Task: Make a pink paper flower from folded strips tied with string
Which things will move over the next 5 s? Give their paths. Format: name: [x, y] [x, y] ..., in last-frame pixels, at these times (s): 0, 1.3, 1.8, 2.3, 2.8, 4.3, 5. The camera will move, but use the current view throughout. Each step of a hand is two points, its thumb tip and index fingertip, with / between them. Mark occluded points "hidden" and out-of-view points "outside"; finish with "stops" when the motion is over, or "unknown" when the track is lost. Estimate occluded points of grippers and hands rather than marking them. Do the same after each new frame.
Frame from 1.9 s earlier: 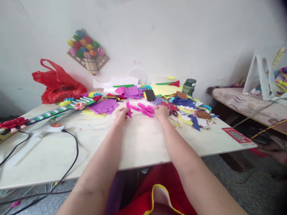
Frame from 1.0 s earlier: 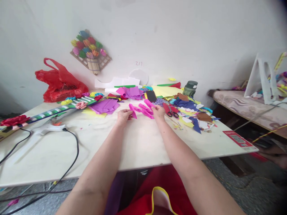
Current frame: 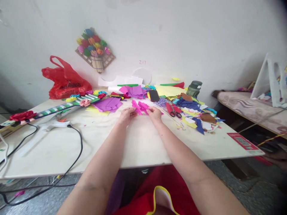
folded pink paper strip: [136, 108] [140, 111] [140, 111] [141, 112] stops
folded pink paper strip: [143, 107] [141, 111] [141, 111] [142, 112] stops
left hand: [136, 109]/[136, 109] [140, 111]/[137, 112] [140, 112]/[138, 112] [140, 112]/[139, 112] [142, 113]/[142, 113] [143, 112]/[138, 108] [142, 112]/[139, 112]

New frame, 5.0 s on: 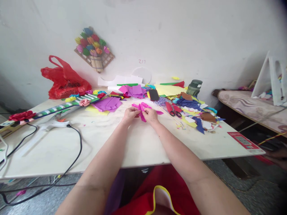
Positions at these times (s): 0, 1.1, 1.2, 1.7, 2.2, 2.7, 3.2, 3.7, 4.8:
left hand: [142, 111]/[139, 112] [139, 110]/[137, 110] [139, 110]/[137, 109] [138, 108]/[134, 106] [140, 108]/[136, 103] [143, 109]/[139, 112] [143, 108]/[141, 110] stops
right hand: [143, 112]/[144, 115] [142, 112]/[140, 113] [142, 112]/[140, 112] [141, 113]/[138, 110] [139, 110]/[142, 116] [140, 111]/[144, 117] [140, 111]/[144, 117] [139, 112]/[144, 116] [139, 111]/[141, 115]

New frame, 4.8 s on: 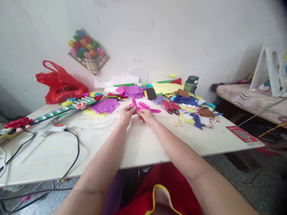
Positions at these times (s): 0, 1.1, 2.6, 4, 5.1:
folded pink paper strip: [136, 108] [128, 114] [128, 114] hidden hidden
folded pink paper strip: [136, 109] [128, 114] [128, 114] hidden hidden
folded pink paper strip: [155, 111] [155, 111] [155, 111] [151, 111] [146, 109]
left hand: [138, 107]/[137, 108] [128, 113]/[127, 112] unknown
right hand: [136, 111]/[139, 115] [152, 102]/[149, 105] [150, 111]/[149, 112] [156, 104]/[154, 104] [147, 108]/[147, 109]

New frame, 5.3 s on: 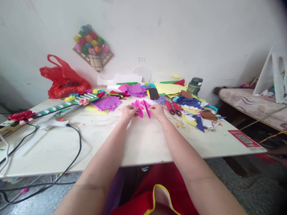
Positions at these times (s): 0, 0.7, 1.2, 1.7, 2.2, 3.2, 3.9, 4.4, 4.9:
folded pink paper strip: [147, 109] [144, 112] [143, 112] [143, 112] [143, 112] [143, 112] [139, 108] [138, 107] [142, 109]
right hand: [149, 109]/[148, 109] [144, 111]/[143, 112] [142, 111]/[144, 113] [142, 112]/[143, 114] [141, 108]/[143, 114] [143, 111]/[143, 113] [143, 109]/[142, 109] [142, 111]/[139, 107] [143, 106]/[143, 112]

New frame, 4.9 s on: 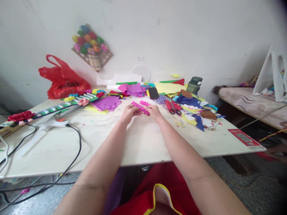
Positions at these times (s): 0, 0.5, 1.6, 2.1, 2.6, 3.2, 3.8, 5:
folded pink paper strip: [141, 108] [139, 107] [139, 107] [138, 108] [139, 112] [141, 114] [141, 114] [137, 114]
folded pink paper strip: [142, 109] [140, 108] [140, 108] [139, 108] [139, 112] [141, 114] [141, 114] [137, 114]
left hand: [140, 108]/[140, 108] [141, 106]/[140, 108] [135, 103]/[134, 108] [135, 103]/[134, 108] [127, 103]/[127, 102] [138, 113]/[140, 110] [139, 113]/[141, 110] [134, 107]/[135, 104]
right hand: [143, 106]/[143, 112] [140, 108]/[145, 113] [142, 108]/[145, 113] [142, 109]/[142, 108] [145, 112]/[143, 112] [144, 113]/[143, 113] [143, 113]/[143, 114] [155, 104]/[153, 103]

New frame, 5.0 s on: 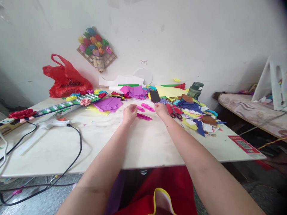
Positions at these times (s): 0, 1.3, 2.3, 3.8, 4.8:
folded pink paper strip: [140, 109] [133, 106] [129, 106] stops
folded pink paper strip: [148, 107] hidden [138, 108] [132, 106] [131, 108]
right hand: [156, 107]/[154, 106] [140, 109]/[139, 109] [144, 109]/[142, 110] [139, 104]/[135, 108] [136, 108]/[135, 113]

